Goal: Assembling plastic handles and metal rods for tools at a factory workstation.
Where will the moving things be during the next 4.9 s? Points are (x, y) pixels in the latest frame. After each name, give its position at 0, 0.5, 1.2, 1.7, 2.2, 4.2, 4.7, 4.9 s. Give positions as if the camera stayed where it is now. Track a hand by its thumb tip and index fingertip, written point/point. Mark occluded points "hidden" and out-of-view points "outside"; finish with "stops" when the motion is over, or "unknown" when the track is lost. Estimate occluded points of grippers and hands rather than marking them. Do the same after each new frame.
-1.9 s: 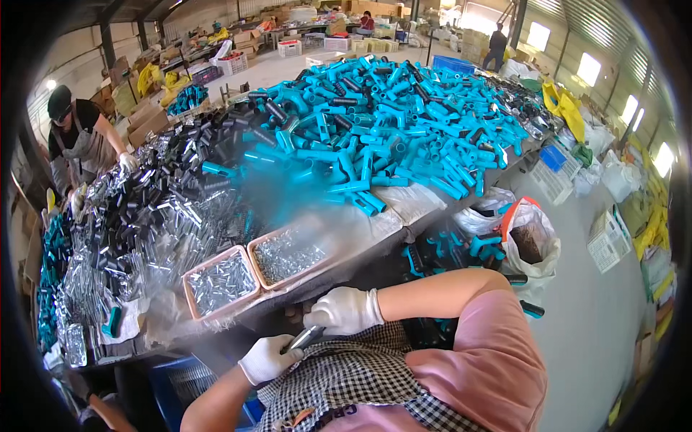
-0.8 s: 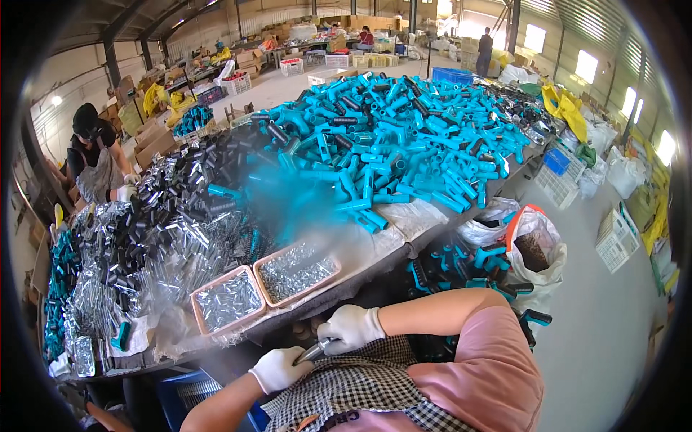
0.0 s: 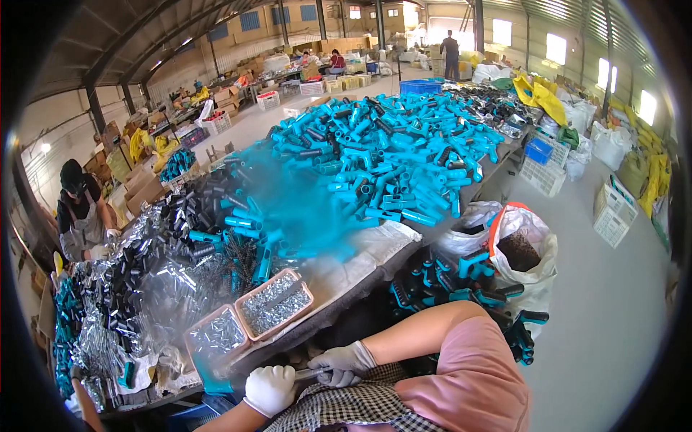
teal and black tool with metal tip: (311, 373) (307, 385) (287, 359) (349, 359) hidden (329, 368) (494, 338) (511, 333)
left hand: (296, 386)/(286, 380) (303, 398)/(293, 396) (256, 365)/(264, 358) (338, 351)/(347, 350) (296, 346)/(301, 342) (261, 353)/(269, 359) (304, 353)/(310, 331) (312, 357)/(313, 345)
right hand: (308, 369)/(327, 379) (318, 388)/(320, 373) (314, 362)/(293, 346) (330, 358)/(332, 359) (302, 341)/(305, 339) (353, 367)/(347, 369) (530, 355)/(523, 326) (533, 343)/(534, 323)

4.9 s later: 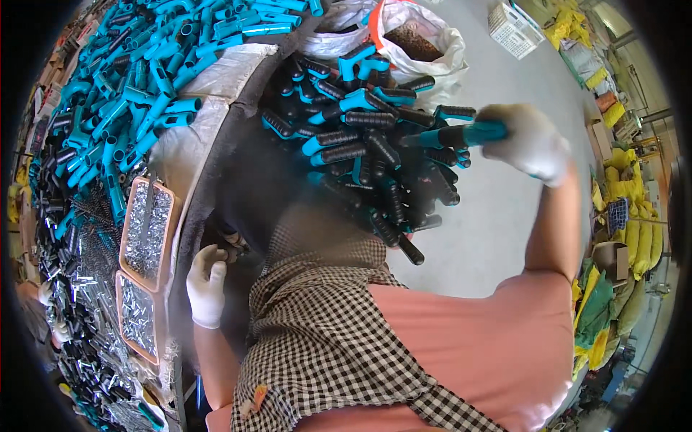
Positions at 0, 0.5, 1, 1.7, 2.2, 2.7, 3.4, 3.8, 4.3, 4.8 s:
shiny metal tube: hidden hidden hidden hidden hidden hidden hidden hidden (87, 289) (133, 289)
left hand: (219, 261)/(213, 245) (237, 295)/(223, 282) (241, 354)/(226, 365) (241, 355)/(223, 359) (154, 336)/(139, 340) (96, 256)/(97, 263) (89, 253)/(91, 257) (106, 279)/(98, 284) (91, 292)/(89, 290) (129, 301)/(125, 287)
right hand: (491, 148)/(481, 122) (393, 146)/(399, 139) (404, 124)/(407, 118) (234, 267)/(217, 262) (106, 232)/(103, 227) (152, 295)/(137, 294) (181, 307)/(168, 302) (182, 320)/(170, 315) (122, 285)/(123, 275) (153, 267)/(138, 255)

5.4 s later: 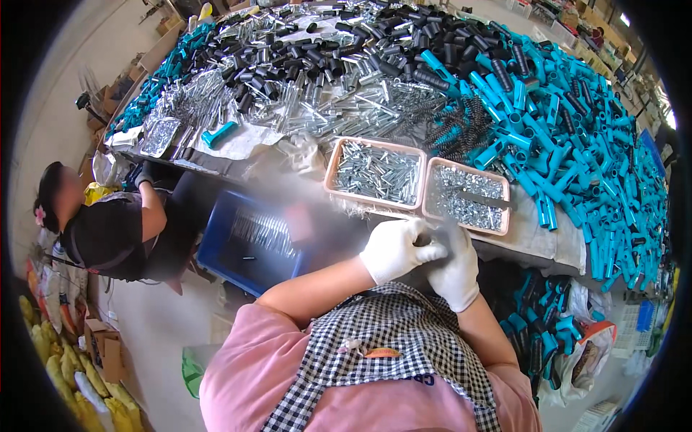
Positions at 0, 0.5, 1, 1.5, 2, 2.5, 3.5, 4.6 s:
shiny metal tube: (430, 235) (503, 219) (475, 214) (455, 227) (449, 238) (446, 234) (460, 243) (406, 289)
left hand: (442, 253)/(428, 235) (396, 91)/(376, 82) (396, 97)/(381, 87) (367, 107)/(347, 107) (361, 124)/(350, 119) (362, 134)/(359, 119) (374, 203)/(394, 184) (399, 305)/(396, 289)
right hand: (426, 250)/(440, 218) (511, 204)/(499, 206) (484, 227)/(472, 215) (466, 240)/(452, 229) (459, 246)/(445, 238) (455, 246)/(442, 234) (467, 257)/(468, 239) (399, 299)/(394, 267)

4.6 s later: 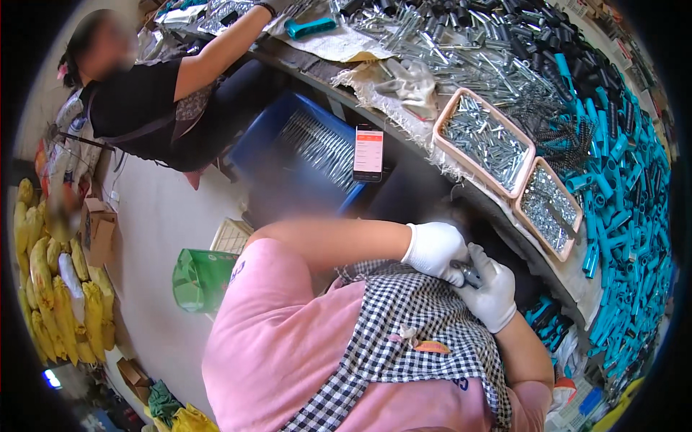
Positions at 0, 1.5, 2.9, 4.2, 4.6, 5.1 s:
shiny metal tube: (467, 272) (474, 242) (453, 251) (484, 277) (483, 273) (491, 272)
thin metal plunger rod: hidden hidden (398, 190) (455, 221) (467, 246) hidden
left hand: (455, 287)/(453, 267) (346, 166)/(339, 164) (377, 172)/(385, 170) (444, 181)/(446, 186) (471, 226)/(473, 239) (490, 238)/(481, 241)
right hand: (456, 280)/(469, 247) (474, 249)/(471, 244) (453, 268)/(460, 251) (480, 289)/(492, 277) (483, 288)/(497, 280) (486, 284)/(500, 277)

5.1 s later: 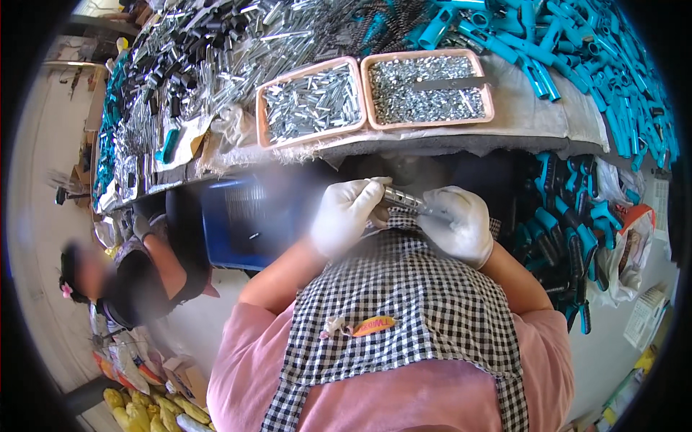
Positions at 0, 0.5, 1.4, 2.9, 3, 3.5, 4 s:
shiny metal tube: (416, 205) (461, 185) (458, 201) hidden hidden hidden hidden
teal plastic handle: hidden (454, 30) (396, 176) (407, 160) (407, 165) (414, 188) (408, 216)
left hand: (376, 181)/(386, 184) (468, 55)/(445, 19) (376, 195)/(367, 153) (322, 81)/(325, 70) (335, 98)/(340, 89) (398, 202)/(392, 192) (392, 235)/(387, 199)
right hand: (424, 219)/(429, 203) (459, 205)/(469, 189) (450, 213)/(459, 194) (412, 183)/(423, 166) (409, 186)/(423, 167) (407, 211)/(417, 183) (414, 239)/(420, 207)

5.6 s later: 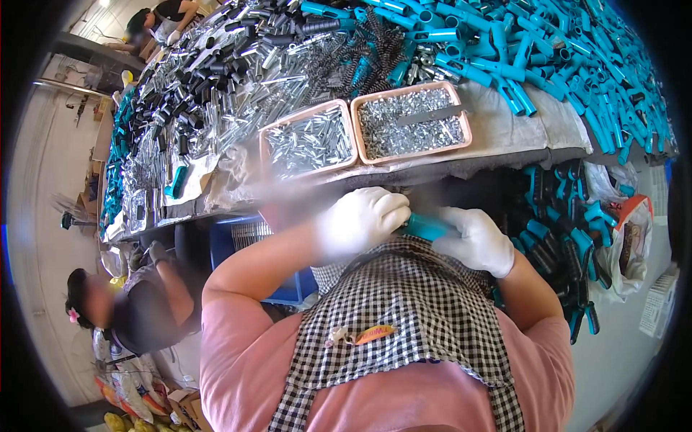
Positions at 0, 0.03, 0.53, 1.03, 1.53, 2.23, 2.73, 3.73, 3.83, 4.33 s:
shiny metal tube: hidden hidden (476, 204) (467, 223) (458, 229) (450, 243) (452, 246) hidden hidden (435, 186)
teal plastic handle: (419, 226) (419, 225) (459, 165) (445, 169) (432, 176) (424, 203) (424, 208) (397, 206) (395, 194) (409, 136)
left hand: (394, 234)/(404, 214) (392, 234)/(403, 214) (405, 144)/(388, 144) (412, 138)/(400, 139) (382, 136)/(382, 130) (410, 199)/(406, 190) (414, 216)/(410, 208) (378, 219)/(376, 196) (379, 203)/(375, 180) (293, 32)/(275, 49)
right hand: (435, 250)/(427, 214) (435, 251)/(426, 212) (466, 205)/(467, 165) (460, 196)/(446, 169) (451, 197)/(431, 179) (440, 210)/(416, 190) (437, 220)/(415, 196) (411, 233)/(402, 182) (404, 217)/(390, 166) (423, 153)/(412, 148)

